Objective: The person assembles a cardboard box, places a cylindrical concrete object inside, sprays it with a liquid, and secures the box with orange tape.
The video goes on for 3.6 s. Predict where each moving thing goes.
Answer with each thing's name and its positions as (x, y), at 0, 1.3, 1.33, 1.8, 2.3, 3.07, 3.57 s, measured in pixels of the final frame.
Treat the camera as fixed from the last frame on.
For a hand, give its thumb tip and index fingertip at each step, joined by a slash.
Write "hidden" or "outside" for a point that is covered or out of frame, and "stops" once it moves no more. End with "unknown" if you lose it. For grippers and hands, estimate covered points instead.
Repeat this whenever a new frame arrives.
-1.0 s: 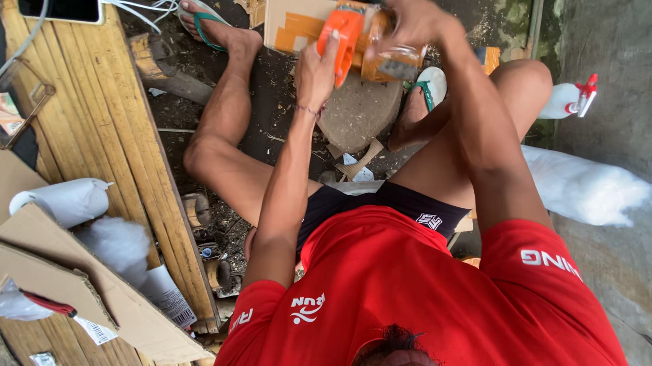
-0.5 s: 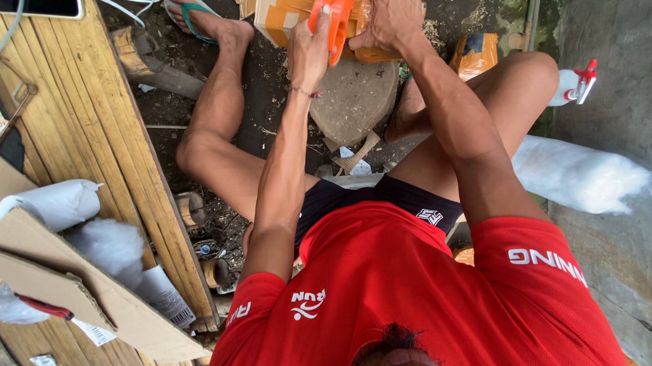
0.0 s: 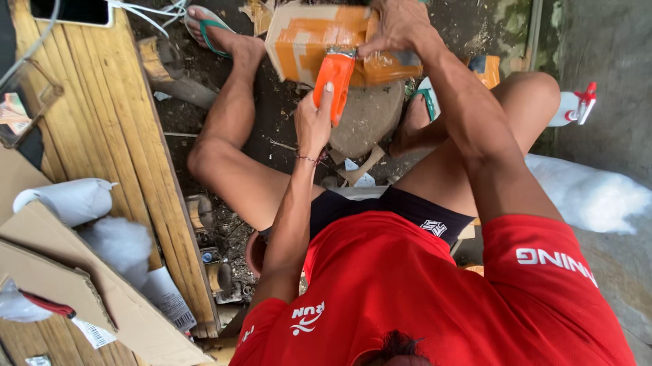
orange tape dispenser: (334, 79) (332, 84) (335, 75) (364, 39) (339, 87) (364, 46) (324, 95)
cardboard box package wrapped in orange tape: (341, 41) (338, 50) (339, 44) (353, 37) (337, 38) (341, 42) (329, 47)
left hand: (327, 82)/(330, 95) (325, 82)/(328, 101) (329, 76)/(331, 93) (368, 12)/(358, 41) (335, 91)/(337, 106) (366, 12)/(357, 31) (317, 94)/(318, 111)
right hand: (357, 56)/(373, 1) (372, 87)/(377, 26) (373, 82)/(379, 22) (371, 83)/(397, 21) (371, 83)/(386, 24) (367, 87)/(391, 28) (365, 86)/(379, 43)

